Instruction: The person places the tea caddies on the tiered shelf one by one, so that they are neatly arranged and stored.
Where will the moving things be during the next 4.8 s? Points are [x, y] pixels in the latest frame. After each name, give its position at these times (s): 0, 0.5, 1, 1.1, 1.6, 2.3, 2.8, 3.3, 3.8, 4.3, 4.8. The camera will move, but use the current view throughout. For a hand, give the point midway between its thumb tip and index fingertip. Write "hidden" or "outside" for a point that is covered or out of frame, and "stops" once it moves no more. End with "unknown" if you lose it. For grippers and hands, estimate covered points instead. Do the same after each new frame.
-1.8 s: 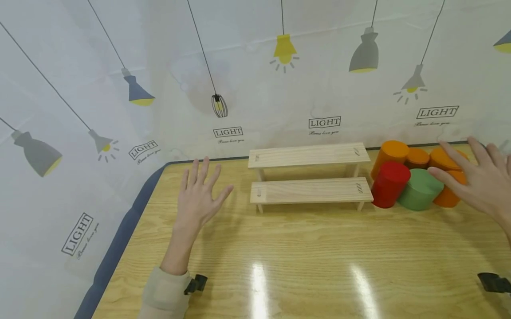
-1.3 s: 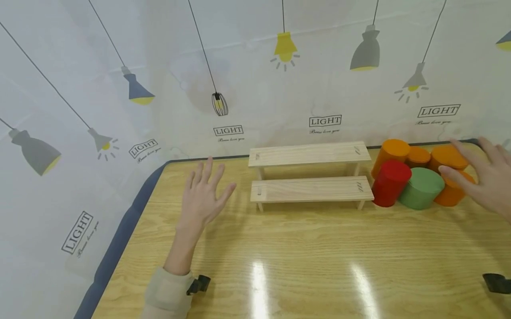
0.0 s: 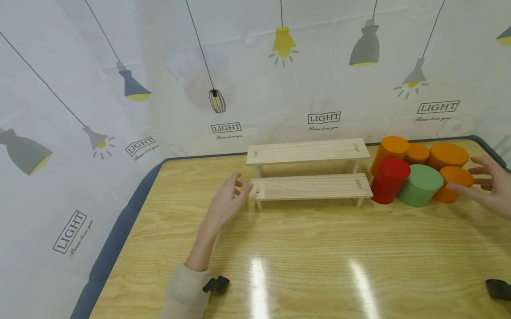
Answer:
small orange tea caddy: [452, 184] [452, 184] [451, 185] [452, 184] [461, 178] [472, 157] [459, 143] [411, 144] [357, 153] [314, 168] [287, 177]
right hand: [453, 167] [449, 172] [448, 174] [450, 174] [456, 166] [470, 146] [457, 132] [409, 139] [354, 150] [313, 163] [285, 171]

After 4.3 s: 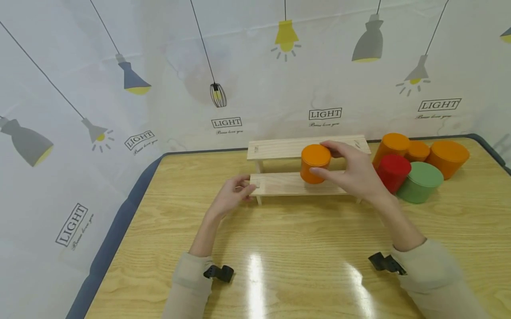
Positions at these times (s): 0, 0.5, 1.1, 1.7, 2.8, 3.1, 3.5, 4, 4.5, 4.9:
small orange tea caddy: [315, 164] [288, 173] [275, 177] stops
right hand: [314, 159] [286, 168] [273, 172] [271, 169] [315, 160] [340, 154] [381, 149] [418, 153] [418, 166] [412, 171]

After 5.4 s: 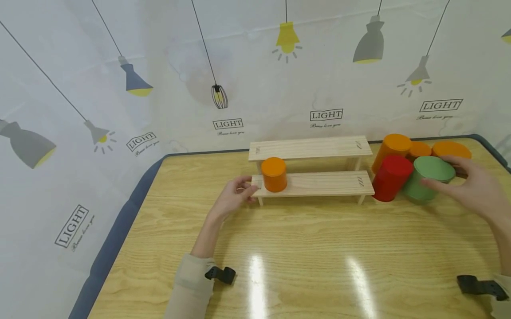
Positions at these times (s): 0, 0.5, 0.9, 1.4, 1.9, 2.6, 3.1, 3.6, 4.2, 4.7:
green tea caddy: [429, 179] [452, 160] [444, 145] [381, 154] [334, 168] [313, 174] stops
right hand: [422, 168] [450, 147] [445, 133] [379, 147] [333, 162] [310, 168] [311, 167] [325, 159] [370, 152] [387, 160]

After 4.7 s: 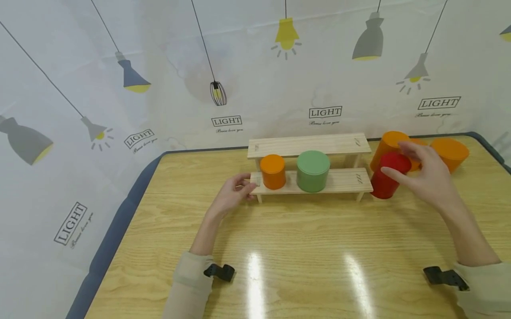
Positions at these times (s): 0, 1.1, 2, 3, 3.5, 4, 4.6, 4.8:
tall red tea caddy: [390, 175] [400, 163] [367, 161] [355, 163] stops
right hand: [385, 158] [399, 150] [365, 148] [359, 145] [396, 140] [434, 140] [445, 147] [443, 147]

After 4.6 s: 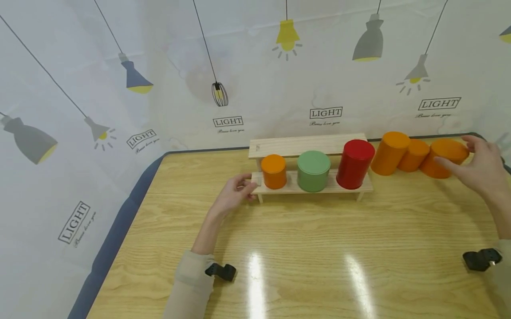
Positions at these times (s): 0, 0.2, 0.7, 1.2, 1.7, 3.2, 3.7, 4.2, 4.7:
wide orange tea caddy: [444, 158] [444, 158] [444, 158] [450, 155] [460, 134] [336, 110] [293, 124] [276, 133] [270, 135]
right hand: [445, 147] [443, 148] [438, 153] [451, 146] [463, 123] [333, 105] [292, 117] [274, 126] [269, 127]

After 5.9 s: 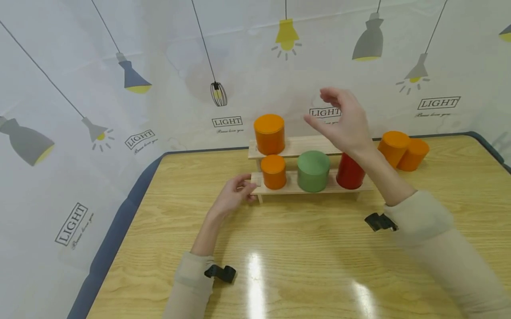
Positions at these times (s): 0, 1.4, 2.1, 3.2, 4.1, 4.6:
small orange tea caddy: [414, 155] [414, 155] [412, 155] [432, 135] [397, 105] [344, 113]
right hand: [312, 109] [414, 131] [409, 147] [430, 132] [395, 101] [343, 108]

